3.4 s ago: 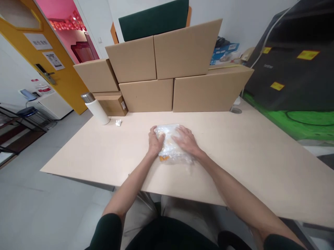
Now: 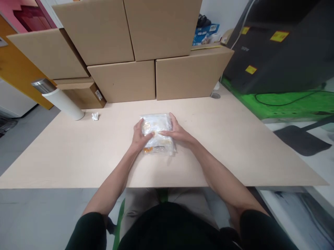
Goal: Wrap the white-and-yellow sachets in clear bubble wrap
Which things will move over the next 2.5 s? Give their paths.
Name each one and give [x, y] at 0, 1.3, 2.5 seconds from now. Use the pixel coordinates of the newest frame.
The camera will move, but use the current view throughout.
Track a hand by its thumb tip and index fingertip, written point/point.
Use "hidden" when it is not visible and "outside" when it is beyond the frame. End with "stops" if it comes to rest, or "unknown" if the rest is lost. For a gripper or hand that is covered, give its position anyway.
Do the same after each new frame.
left hand: [154, 132]/[142, 118] [154, 149]/[146, 124] [159, 142]/[162, 135]
right hand: [160, 132]/[171, 112] [162, 147]/[166, 123] [175, 131]/[175, 123]

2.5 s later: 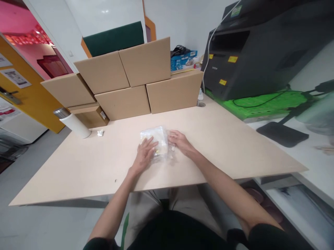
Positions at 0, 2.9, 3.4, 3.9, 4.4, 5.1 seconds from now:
white-and-yellow sachets: [154, 141] [123, 155] [116, 156] [141, 152] [140, 148] [169, 149]
clear bubble wrap sheet: [157, 144] [157, 151] [155, 152] [158, 148] [159, 146] [172, 146]
left hand: [155, 148]/[158, 142] [99, 167]/[106, 166] [110, 165]/[101, 162] [145, 170]/[149, 157] [132, 159]/[124, 149] [191, 179]/[188, 161]
right hand: [168, 138]/[168, 131] [129, 154]/[130, 154] [129, 157]/[131, 159] [151, 148]/[150, 146] [144, 156]/[145, 162] [187, 153]/[183, 150]

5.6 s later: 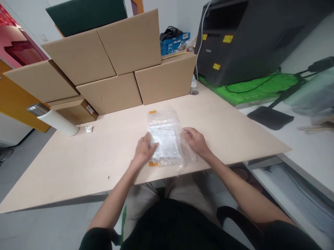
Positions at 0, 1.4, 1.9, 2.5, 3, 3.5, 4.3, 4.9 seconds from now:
white-and-yellow sachets: [165, 142] [159, 138] [158, 136] [159, 138] [158, 138] [159, 138] [155, 124] [141, 138]
clear bubble wrap sheet: [167, 139] [162, 141] [161, 142] [161, 142] [161, 141] [161, 140] [162, 123] [161, 139]
left hand: [157, 142]/[149, 132] [149, 129]/[140, 124] [155, 147]/[146, 125] [152, 154]/[145, 126] [156, 156]/[149, 129] [146, 134]/[141, 130] [142, 132]/[144, 126] [135, 151]/[118, 141]
right hand: [182, 133]/[180, 131] [161, 121]/[164, 117] [164, 148]/[160, 124] [168, 151]/[164, 126] [166, 149]/[164, 125] [172, 126]/[171, 123] [181, 121]/[180, 113] [196, 112]/[198, 111]

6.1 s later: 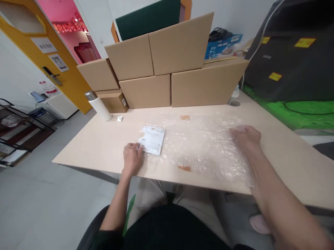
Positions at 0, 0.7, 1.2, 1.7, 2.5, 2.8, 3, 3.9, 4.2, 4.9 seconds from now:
white-and-yellow sachets: [152, 140] [152, 144] [149, 143] [170, 137] [179, 138] [207, 136] [208, 139] [197, 159] [180, 137] [178, 136]
clear bubble wrap sheet: [192, 146] [191, 144] [190, 145] [190, 136] [199, 137] [206, 133] [207, 135] [200, 168] [182, 141] [180, 141]
left hand: [141, 147]/[139, 144] [136, 151]/[138, 151] [138, 149]/[137, 148] [182, 153]/[181, 148] [182, 148]/[171, 133] [222, 158]/[218, 145] [227, 164]/[219, 149] [165, 126]/[185, 127] [171, 131]/[167, 124] [173, 149]/[168, 125]
right hand: [229, 129]/[235, 129] [164, 147]/[164, 142] [160, 150]/[156, 148] [179, 140]/[175, 143] [185, 139]/[179, 140] [219, 143]/[214, 140] [227, 140]/[225, 137] [208, 151]/[203, 144] [186, 128]/[187, 129] [185, 146]/[186, 126]

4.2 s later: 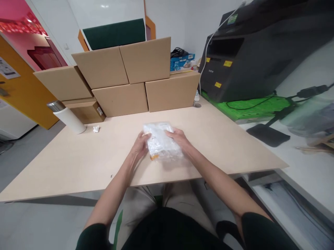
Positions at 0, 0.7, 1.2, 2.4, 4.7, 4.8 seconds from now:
white-and-yellow sachets: [160, 139] [159, 140] [158, 140] [160, 141] [142, 146] [142, 146]
clear bubble wrap sheet: [162, 143] [160, 143] [160, 143] [161, 144] [143, 136] [142, 135]
left hand: [151, 135]/[147, 129] [155, 153]/[149, 130] [155, 153]/[149, 131] [159, 153]/[151, 133] [138, 156]/[133, 149] [141, 157]/[140, 152]
right hand: [164, 131]/[165, 132] [166, 147]/[164, 129] [165, 147]/[164, 129] [166, 138]/[169, 140] [164, 138]/[160, 130] [150, 157]/[148, 134]

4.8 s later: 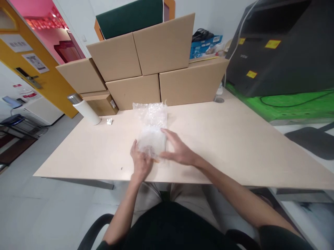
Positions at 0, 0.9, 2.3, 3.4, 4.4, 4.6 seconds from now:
white-and-yellow sachets: [152, 142] [158, 140] [132, 143] [144, 142] [155, 140] [173, 138]
clear bubble wrap sheet: [152, 131] [166, 134] [165, 138] [166, 138] [170, 133] [181, 128]
left hand: [150, 153]/[149, 148] [129, 151]/[129, 148] [121, 149]/[118, 153] [142, 131]/[141, 137] [145, 135]/[140, 131] [167, 135]/[169, 127]
right hand: [159, 156]/[159, 131] [204, 147]/[210, 147] [133, 153]/[134, 145] [144, 138]/[141, 144] [156, 134]/[156, 137] [173, 127]/[166, 130]

